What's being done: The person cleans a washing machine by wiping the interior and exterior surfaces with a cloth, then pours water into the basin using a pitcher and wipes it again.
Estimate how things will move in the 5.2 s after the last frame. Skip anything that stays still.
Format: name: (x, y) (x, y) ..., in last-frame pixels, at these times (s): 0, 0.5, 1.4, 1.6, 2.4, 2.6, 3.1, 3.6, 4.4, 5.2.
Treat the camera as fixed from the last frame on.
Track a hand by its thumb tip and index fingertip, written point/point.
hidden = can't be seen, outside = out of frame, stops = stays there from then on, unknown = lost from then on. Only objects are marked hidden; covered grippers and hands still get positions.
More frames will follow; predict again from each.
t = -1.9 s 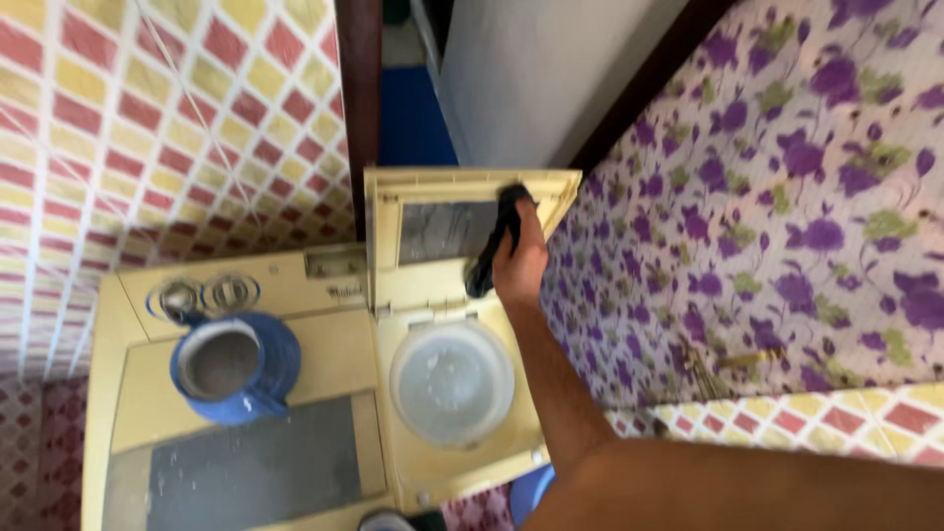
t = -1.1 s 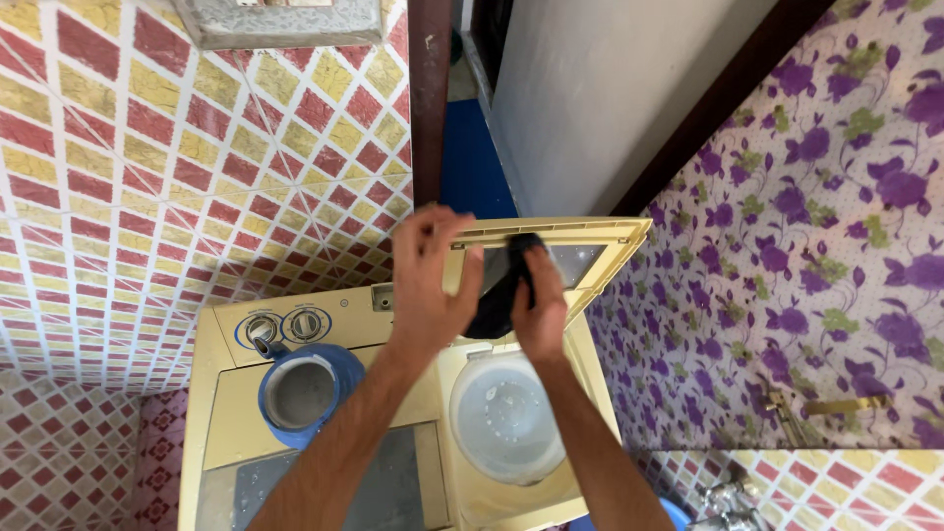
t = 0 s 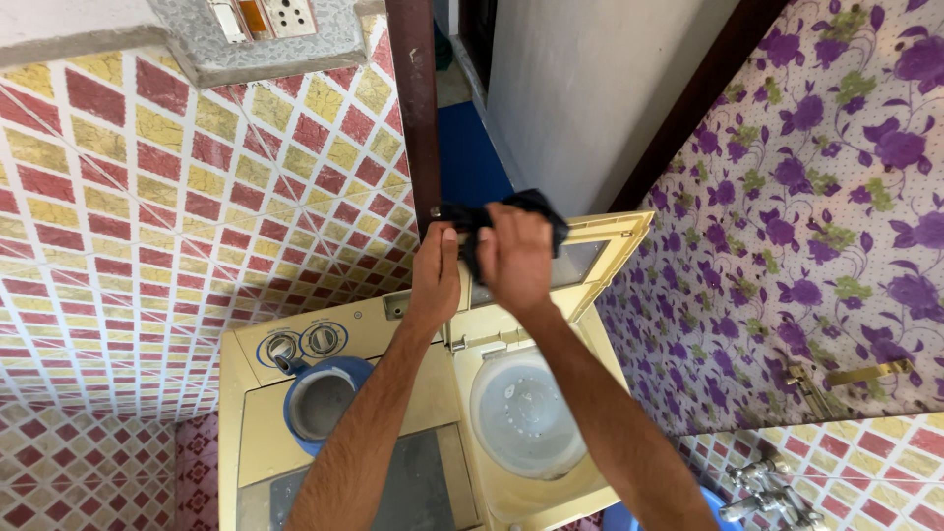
black cloth: (501, 221) (596, 223) (587, 299) (575, 327) (552, 388) (555, 391) (539, 390) (571, 400) (575, 391) (573, 392)
left hand: (450, 234)/(461, 229) (447, 235)/(459, 240) (475, 246)/(464, 231) (484, 258)/(459, 237) (529, 370)/(533, 369) (550, 368)/(555, 359) (538, 391)/(551, 388) (511, 402)/(520, 398) (503, 397)/(512, 396) (474, 416)/(478, 406)
right hand: (488, 234)/(492, 209) (610, 205)/(613, 201) (644, 280)/(607, 260) (607, 318)/(580, 295) (563, 376)/(553, 366) (564, 387)/(557, 364) (555, 401)/(542, 393) (569, 376)/(570, 401) (571, 393)/(578, 386) (572, 422)/(578, 384)

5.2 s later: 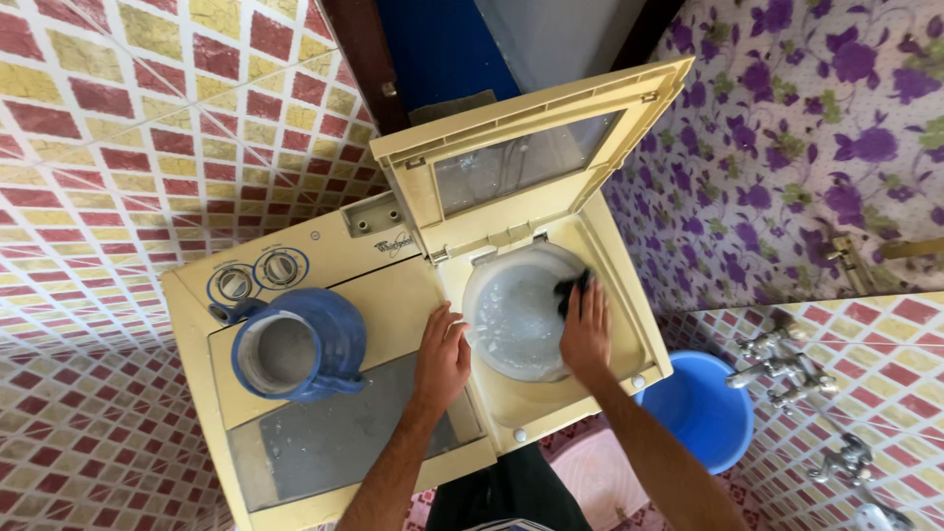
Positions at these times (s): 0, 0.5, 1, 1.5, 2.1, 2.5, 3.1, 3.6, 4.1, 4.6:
black cloth: (571, 294) (560, 307) (578, 303) (508, 355) (385, 425) (277, 394) (302, 372) (300, 365) stops
left hand: (462, 339)/(465, 329) (462, 345)/(468, 336) (464, 355)/(470, 338) (489, 366)/(477, 332) (370, 417)/(371, 402) (320, 381)/(235, 348) (346, 361)/(278, 328) stops
right hand: (571, 325)/(576, 285) (563, 338)/(565, 301) (573, 331)/(582, 297) (505, 358)/(503, 338) (364, 353)/(367, 340) (325, 324)/(324, 320) (343, 316)/(345, 311) stops

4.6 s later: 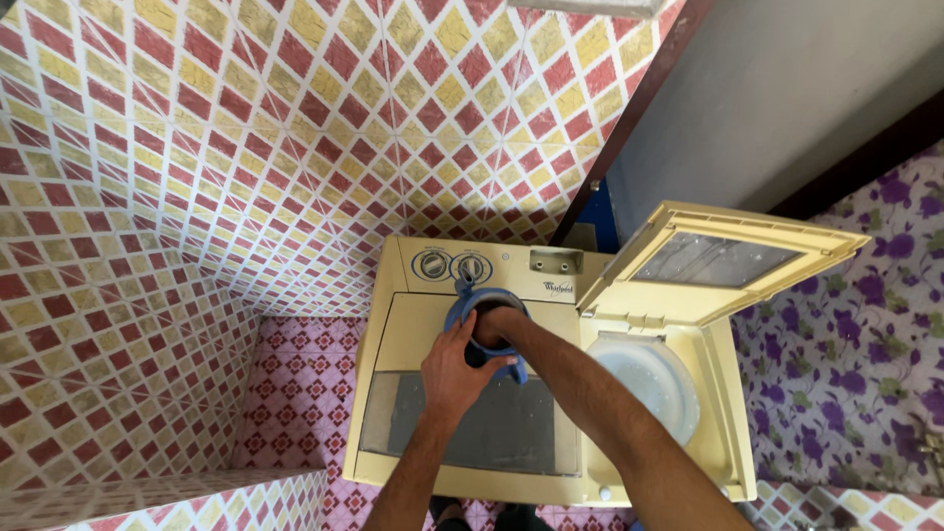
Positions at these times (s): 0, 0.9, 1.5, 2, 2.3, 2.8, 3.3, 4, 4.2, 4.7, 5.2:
black cloth: (474, 354) (472, 359) (468, 364) (479, 332) (499, 306) (494, 316) (492, 321) (490, 327) (502, 323) (501, 308) (517, 300)
left hand: (514, 368)/(469, 315) (509, 376)/(474, 316) (505, 371)/(472, 310) (462, 324)/(477, 262) (484, 301)/(476, 261) (464, 315)/(469, 272) (501, 370)/(478, 289) (493, 367)/(477, 294) (497, 368)/(477, 292) (501, 369)/(476, 297) (508, 376)/(466, 298)
right hand: (476, 341)/(477, 339) (475, 341)/(476, 338) (495, 326)/(495, 330) (524, 298)/(503, 278) (515, 305)/(509, 286) (501, 328)/(496, 314) (479, 340)/(472, 331) (489, 310)/(502, 315) (498, 307)/(499, 282) (507, 276)/(500, 290) (522, 289)/(515, 289)

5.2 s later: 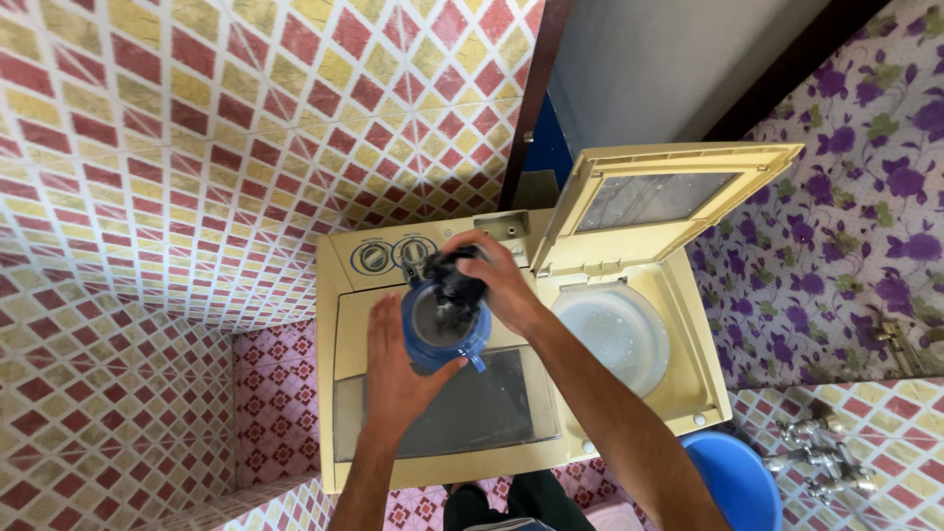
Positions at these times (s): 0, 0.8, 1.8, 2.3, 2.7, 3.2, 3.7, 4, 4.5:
black cloth: (456, 280) (672, 188) (607, 191) (646, 176) (691, 187) (626, 185) (654, 181) (675, 199) (606, 206)
left hand: (466, 360)/(402, 293) (564, 182)/(545, 163) (566, 155)/(570, 158) (576, 140)/(572, 156) (573, 160)/(573, 142) (580, 156)/(586, 142) (578, 160)/(584, 146) (577, 157)/(583, 143) (587, 149)/(592, 138)
right hand: (457, 267)/(451, 268) (681, 187)/(718, 182) (598, 194)/(619, 176) (617, 183)/(657, 156) (667, 184)/(701, 175) (594, 189)/(624, 170) (619, 201)/(676, 166) (653, 198)/(685, 183) (590, 218)/(614, 200)

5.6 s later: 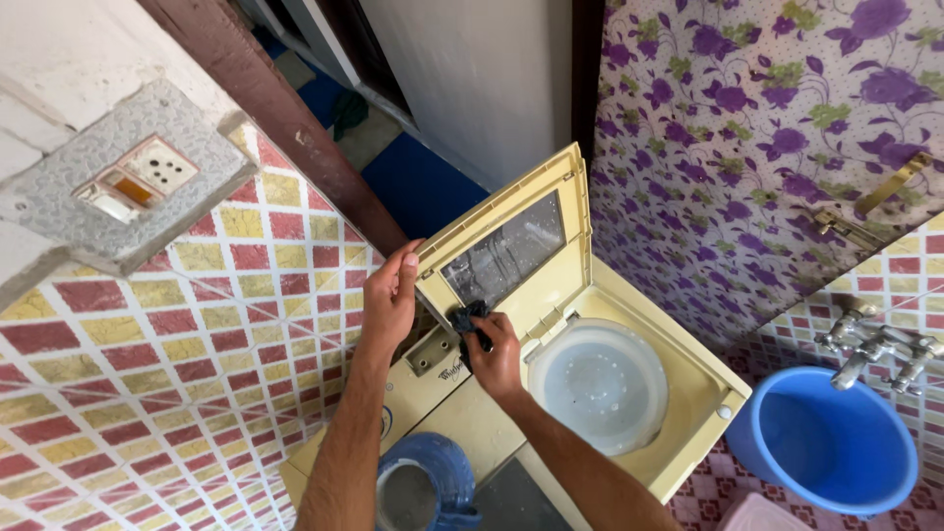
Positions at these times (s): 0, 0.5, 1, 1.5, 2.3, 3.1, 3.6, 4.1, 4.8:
black cloth: (469, 327) (452, 285) (547, 204) (492, 241) (564, 248) (518, 311) (489, 278) (547, 260) (486, 335)
left hand: (414, 258)/(423, 242) (424, 262)/(434, 247) (422, 262)/(433, 245) (419, 257)/(431, 241) (447, 246)/(428, 263) (444, 250)/(426, 268) stops
right hand: (469, 333)/(474, 319) (462, 310)/(445, 277) (563, 217)/(558, 182) (514, 251)/(497, 222) (566, 258)/(571, 241) (516, 316)/(526, 311) (481, 290)/(488, 261) (535, 273)/(549, 248) (472, 346)/(471, 335)

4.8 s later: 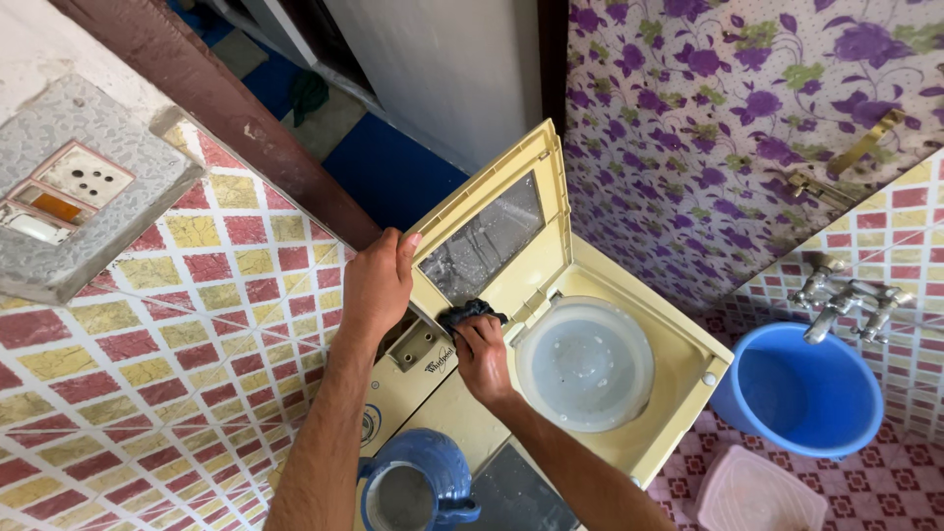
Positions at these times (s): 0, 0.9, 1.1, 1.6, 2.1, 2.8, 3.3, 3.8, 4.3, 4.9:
black cloth: (469, 316) (493, 299) (537, 234) (507, 267) (546, 255) (484, 314) (471, 321) (536, 284) (502, 327) (495, 342)
right hand: (457, 328)/(454, 318) (488, 305)/(499, 285) (531, 244)/(553, 217) (501, 281)/(516, 250) (534, 268)/(546, 244) (476, 342)/(476, 327) (470, 319)/(475, 308) (551, 270)/(552, 249) (504, 335)/(496, 316) (507, 345)/(498, 323)

